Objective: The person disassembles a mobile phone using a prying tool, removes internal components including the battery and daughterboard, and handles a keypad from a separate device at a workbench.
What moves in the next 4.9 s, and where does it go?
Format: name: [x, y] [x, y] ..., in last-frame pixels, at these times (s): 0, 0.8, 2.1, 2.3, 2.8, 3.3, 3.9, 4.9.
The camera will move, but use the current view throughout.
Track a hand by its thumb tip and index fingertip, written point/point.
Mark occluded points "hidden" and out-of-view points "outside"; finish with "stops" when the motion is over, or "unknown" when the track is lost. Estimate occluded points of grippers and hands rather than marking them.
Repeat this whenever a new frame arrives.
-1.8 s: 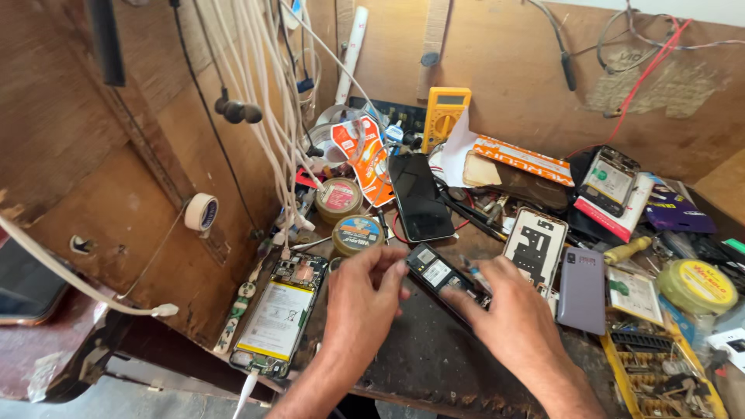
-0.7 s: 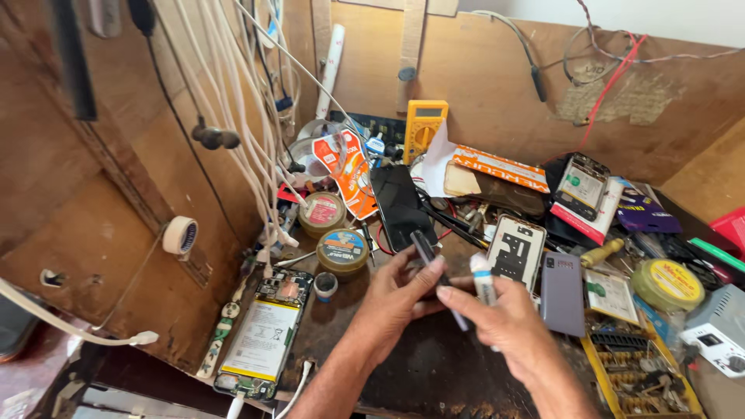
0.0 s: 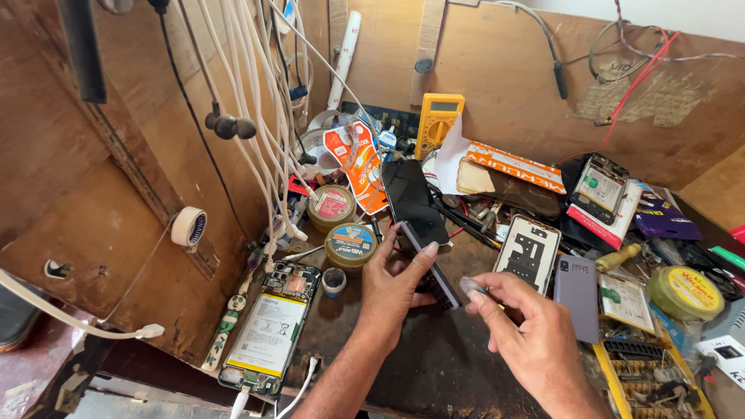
metal prying tool with white and blue label: [495, 301] [497, 321] [487, 310] [493, 304] [494, 307] [499, 307] [499, 306] [491, 309]
right hand: [476, 297]/[475, 284] [475, 314]/[476, 293] [460, 303]/[459, 286] [470, 303]/[463, 292] [471, 304]/[469, 288] stops

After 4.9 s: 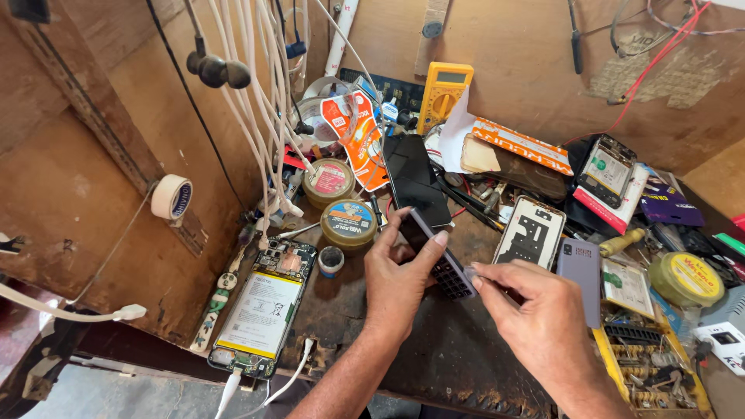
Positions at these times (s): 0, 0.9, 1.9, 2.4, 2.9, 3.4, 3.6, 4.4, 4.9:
metal prying tool with white and blue label: [501, 292] hidden hidden [497, 288] [525, 309] [512, 337] [507, 341] [513, 342] [501, 338]
left hand: [440, 238]/[417, 210] [444, 239]/[412, 205] [453, 257]/[411, 210] [452, 258]/[406, 206] [433, 248]/[413, 209] [435, 243]/[421, 207] [436, 244]/[421, 208] [443, 251]/[411, 209] [449, 253]/[410, 209]
right hand: [479, 284]/[479, 269] [473, 293]/[471, 269] [474, 283]/[474, 267] [473, 279]/[473, 263] [518, 282]/[508, 267] [515, 301]/[503, 296] [513, 302]/[502, 301] [499, 291]/[492, 271] [494, 290]/[491, 267]

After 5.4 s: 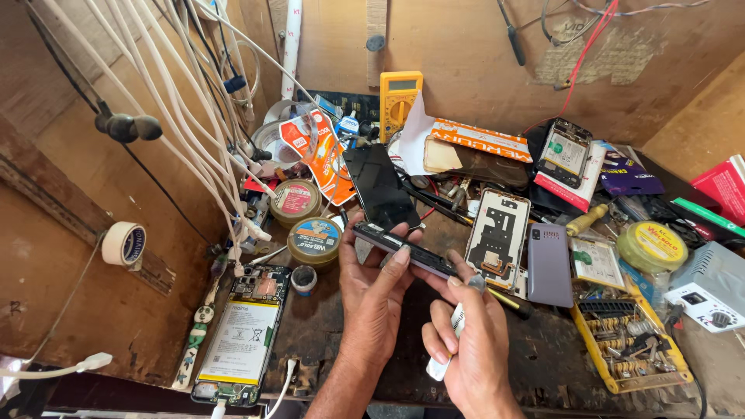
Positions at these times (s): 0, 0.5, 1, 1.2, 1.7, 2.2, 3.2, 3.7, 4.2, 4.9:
purple and black keypad phone: [405, 251] [401, 250] [401, 249] [400, 249] [398, 247] [399, 247] [422, 252] [427, 256] [422, 252] [416, 252]
metal prying tool with white and blue label: [458, 322] [456, 321] [458, 323] [455, 323] [451, 320] [453, 318] [492, 305] [502, 279] [497, 288] [486, 289]
left hand: [401, 256]/[362, 216] [392, 254]/[361, 219] [392, 252]/[362, 219] [393, 251]/[363, 218] [396, 251]/[360, 218] [398, 251]/[360, 218] [413, 265]/[380, 238] [427, 290]/[424, 223] [439, 291]/[428, 218] [436, 288]/[420, 218]
right hand: [458, 281]/[450, 251] [457, 272]/[444, 250] [456, 276]/[446, 250] [453, 275]/[443, 249] [454, 269]/[440, 254] [456, 270]/[442, 256] [461, 271]/[466, 239] [457, 276]/[460, 229] [463, 265]/[463, 234] [452, 260]/[446, 240]

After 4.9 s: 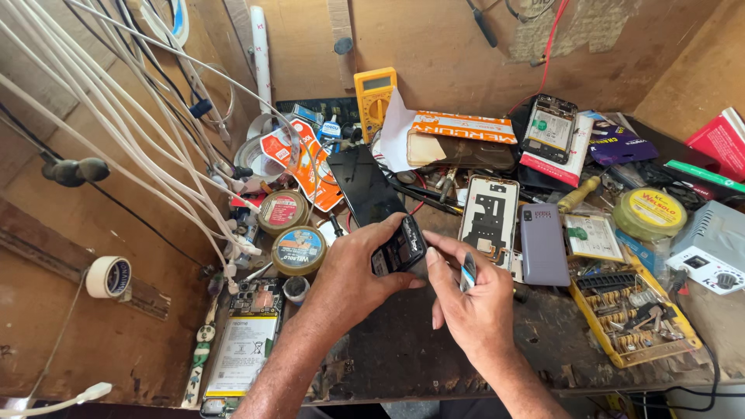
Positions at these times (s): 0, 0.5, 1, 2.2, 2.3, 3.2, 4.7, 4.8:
purple and black keypad phone: [396, 251] [396, 249] [397, 248] [407, 253] [404, 252] [402, 247] [390, 255] [389, 265]
metal prying tool with white and blue label: [468, 279] [460, 271] [452, 265] [477, 272] [468, 271] [465, 265] [465, 271] [458, 286]
left hand: [418, 285]/[397, 217] [415, 279]/[395, 215] [410, 261]/[397, 201] [415, 281]/[414, 214] [416, 278]/[408, 214] [413, 267]/[399, 202] [404, 266]/[393, 204] [401, 261]/[378, 200]
right hand: [431, 255]/[425, 235] [430, 255]/[436, 214] [428, 242]/[422, 213] [451, 258]/[445, 246] [477, 237]/[440, 242] [439, 251]/[440, 226] [453, 239]/[442, 223] [443, 250]/[437, 229]

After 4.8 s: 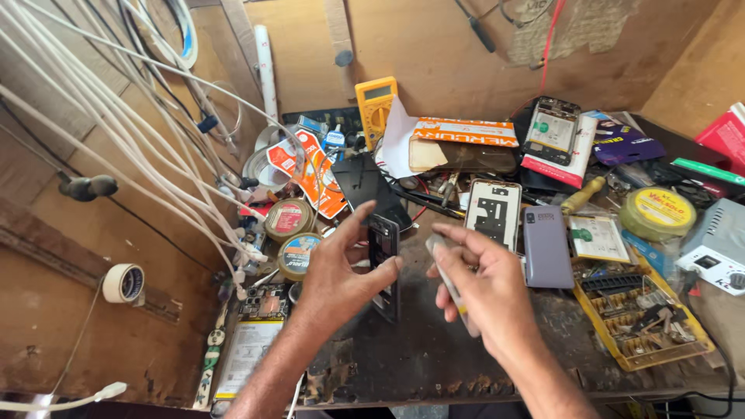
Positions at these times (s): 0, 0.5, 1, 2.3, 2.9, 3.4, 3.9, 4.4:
purple and black keypad phone: [384, 267] [384, 278] [390, 284] [385, 278] [381, 263] [383, 265] [391, 273] [392, 270]
metal prying tool with white and blue label: [453, 286] [433, 286] [394, 252] [410, 263] [427, 257] [433, 263] [454, 263] [445, 269]
left hand: [395, 262]/[374, 204] [371, 255]/[360, 236] [380, 265]/[377, 246] [389, 260]/[378, 242] [400, 271]/[371, 214] [406, 274]/[371, 215] [414, 285]/[376, 227] [412, 283]/[375, 225]
right hand: [437, 251]/[432, 231] [414, 278]/[411, 265] [376, 247]/[376, 234] [380, 234]/[379, 234] [409, 252]/[406, 238] [419, 264]/[411, 250] [441, 269]/[438, 249] [419, 261]/[416, 241]

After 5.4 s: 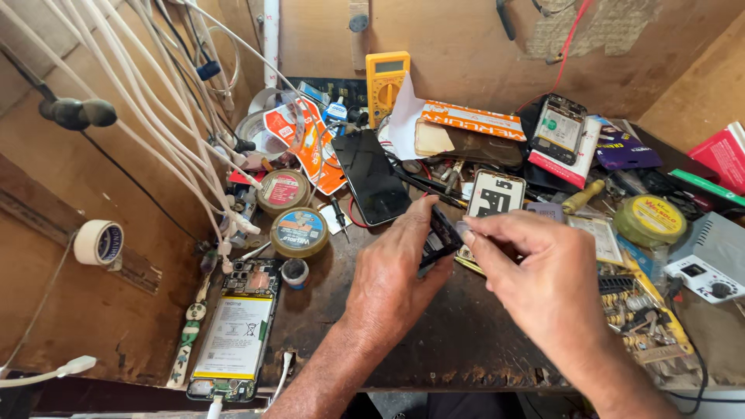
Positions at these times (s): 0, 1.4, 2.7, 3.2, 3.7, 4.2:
purple and black keypad phone: [438, 239] [417, 244] [428, 261] [420, 238] [435, 271] [392, 262]
metal prying tool with white and blue label: [489, 243] [488, 239] [487, 240] [519, 271] [500, 298] hidden
left hand: [446, 260]/[428, 194] [429, 270]/[406, 197] [440, 295]/[418, 210] [427, 274]/[423, 209] [427, 307]/[430, 232] [398, 255]/[385, 244]
right hand: [472, 238]/[468, 228] [480, 243]/[473, 230] [453, 243]/[446, 244] [489, 224]/[467, 233] [462, 264]/[458, 276] [422, 312]/[433, 279]

